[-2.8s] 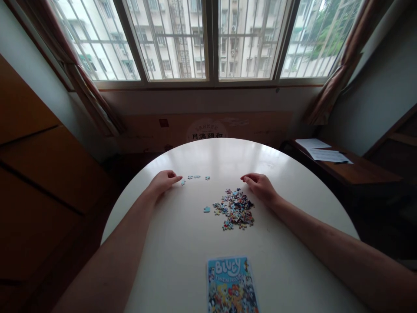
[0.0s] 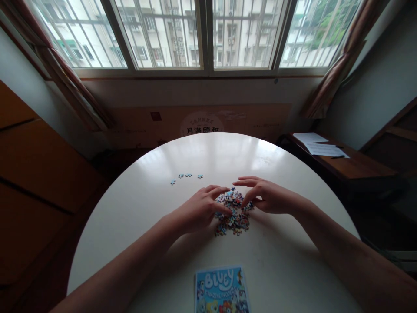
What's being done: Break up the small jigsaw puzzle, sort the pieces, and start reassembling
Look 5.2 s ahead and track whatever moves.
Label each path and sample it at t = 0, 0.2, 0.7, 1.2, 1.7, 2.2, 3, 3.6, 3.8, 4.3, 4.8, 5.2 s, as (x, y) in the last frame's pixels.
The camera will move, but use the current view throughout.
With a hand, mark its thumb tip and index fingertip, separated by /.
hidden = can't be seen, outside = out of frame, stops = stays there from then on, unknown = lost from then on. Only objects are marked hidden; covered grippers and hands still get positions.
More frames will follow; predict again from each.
pink and blue puzzle piece: hidden hidden hidden hidden hidden hidden hidden (242, 193) (238, 192) (184, 189) (169, 192) (170, 192)
left hand: (216, 209)/(233, 215) (208, 196)/(227, 204) (211, 205)/(230, 212) (210, 204)/(231, 200) (213, 208)/(232, 201) (208, 202)/(229, 196) (201, 189)/(219, 186) (197, 180)/(207, 177) (220, 195)/(224, 188) (187, 187)/(190, 188) (170, 191)/(166, 191) (171, 192)/(166, 193)
right hand: (253, 201)/(242, 209) (251, 198)/(236, 201) (253, 195)/(241, 200) (248, 197)/(236, 199) (253, 191)/(241, 197) (248, 188)/(236, 188) (243, 195)/(240, 196) (246, 193)/(247, 194) (242, 193)/(240, 193) (239, 193)/(234, 189) (242, 191)/(237, 190) (244, 189)/(239, 188)

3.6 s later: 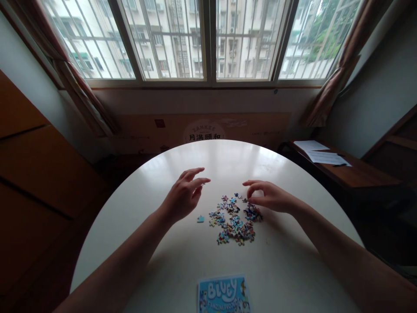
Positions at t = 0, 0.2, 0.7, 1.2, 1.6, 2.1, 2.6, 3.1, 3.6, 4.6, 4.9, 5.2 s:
pink and blue puzzle piece: (246, 200) (241, 198) (189, 194) (173, 197) stops
blue patterned puzzle piece: hidden hidden hidden hidden hidden hidden hidden (201, 205) (168, 216) (172, 204) stops
left hand: (201, 185)/(211, 183) (224, 201)/(228, 194) (191, 193)/(194, 194) (174, 197)/(169, 196) (175, 198)/(169, 198) (176, 196)/(171, 197) (207, 204)/(214, 204) (199, 206)/(203, 208) (161, 221)/(162, 219) (172, 207)/(160, 210) stops
right hand: (250, 200)/(250, 201) (245, 200)/(244, 200) (242, 199)/(237, 195) (246, 198)/(240, 196) (247, 196)/(242, 194) (247, 194)/(241, 193) (240, 207)/(228, 206) (240, 209)/(228, 208) stops

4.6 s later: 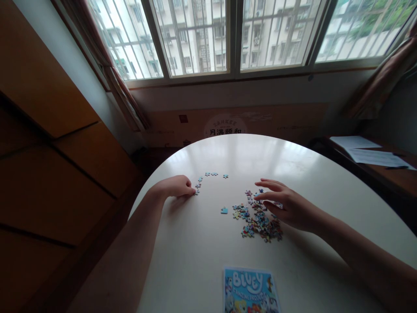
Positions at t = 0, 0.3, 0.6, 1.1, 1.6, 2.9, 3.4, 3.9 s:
left hand: (197, 195)/(186, 196) (194, 196)/(186, 197) (194, 195)/(186, 197) (194, 195)/(186, 196) (200, 176)/(192, 176) (197, 186)/(185, 183) (196, 189)/(184, 184) (227, 209)/(213, 202)
right hand: (265, 204)/(253, 203) (265, 203)/(254, 203) (265, 204)/(254, 203) (265, 204)/(254, 203) (266, 203)/(254, 203) (266, 204)/(254, 203) (266, 202)/(254, 202) (256, 220)/(243, 212)

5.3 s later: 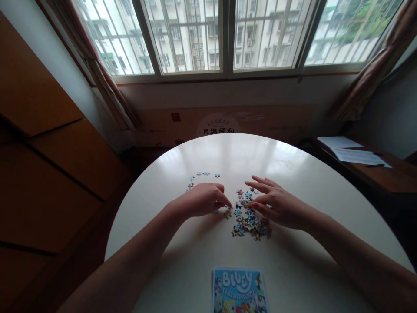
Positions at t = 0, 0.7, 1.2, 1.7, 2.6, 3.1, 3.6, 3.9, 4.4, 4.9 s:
black and red puzzle piece: (231, 208) (225, 194) (201, 199) (196, 201) (207, 210) (206, 210) (206, 210) (206, 210) (207, 210) (203, 206)
left hand: (223, 206)/(233, 209) (214, 190)/(225, 193) (194, 191)/(200, 191) (193, 201)/(196, 201) (206, 211)/(204, 210) (213, 206)/(208, 205) (207, 202)/(207, 201) (185, 189)/(176, 188) (205, 211)/(191, 203) (202, 205)/(187, 197)
right hand: (251, 208)/(252, 214) (250, 209)/(244, 209) (252, 209)/(245, 208) (253, 208)/(246, 208) (253, 208)/(247, 208) (250, 209)/(243, 210) (252, 207)/(245, 210) stops

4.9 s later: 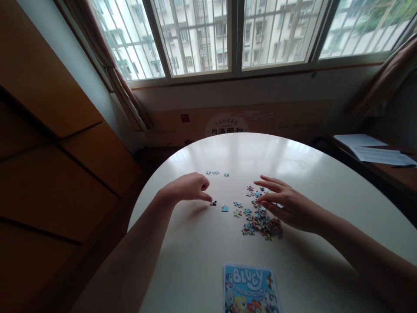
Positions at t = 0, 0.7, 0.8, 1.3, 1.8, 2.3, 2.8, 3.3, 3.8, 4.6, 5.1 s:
pale lilac puzzle piece: hidden (250, 187) (250, 187) (250, 187) (230, 189) (226, 182) (227, 179) stops
pink puzzle piece: hidden (256, 187) (256, 187) (256, 187) (256, 187) (256, 187) (256, 187) (256, 187) (256, 187) (232, 190) (228, 184)
left hand: (211, 202)/(197, 194) (223, 204)/(209, 198) (226, 202)/(210, 196) (239, 192)/(243, 192) (227, 190)/(230, 192) (223, 182)/(225, 183) (223, 179)/(225, 181) (224, 177)/(226, 180) (243, 192)/(248, 192) (226, 193)/(229, 195) (222, 184)/(226, 188)
right hand: (263, 205)/(258, 208) (272, 188)/(266, 191) (279, 179)/(271, 181) (280, 183)/(268, 184) (276, 186)/(266, 187) stops

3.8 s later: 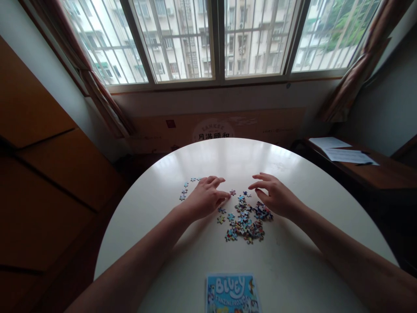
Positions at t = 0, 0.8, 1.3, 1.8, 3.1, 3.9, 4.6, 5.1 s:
pink puzzle piece: (233, 192) (210, 200) (208, 193) stops
dark puzzle piece: hidden hidden hidden hidden (245, 193) (245, 194) (245, 193) (236, 204)
left hand: (226, 199)/(232, 198) (210, 201)/(213, 203) (206, 192)/(211, 196) (208, 190)/(213, 193) (209, 187)/(211, 191) (213, 201)/(222, 210) (194, 173)/(201, 173) (234, 207)/(236, 205)
right hand: (257, 191)/(248, 191) (258, 190)/(249, 191) (257, 191)/(249, 191) (257, 191)/(249, 191) (259, 190)/(252, 191) (255, 198)/(245, 201) (248, 197)/(246, 196) (242, 208)/(238, 204)

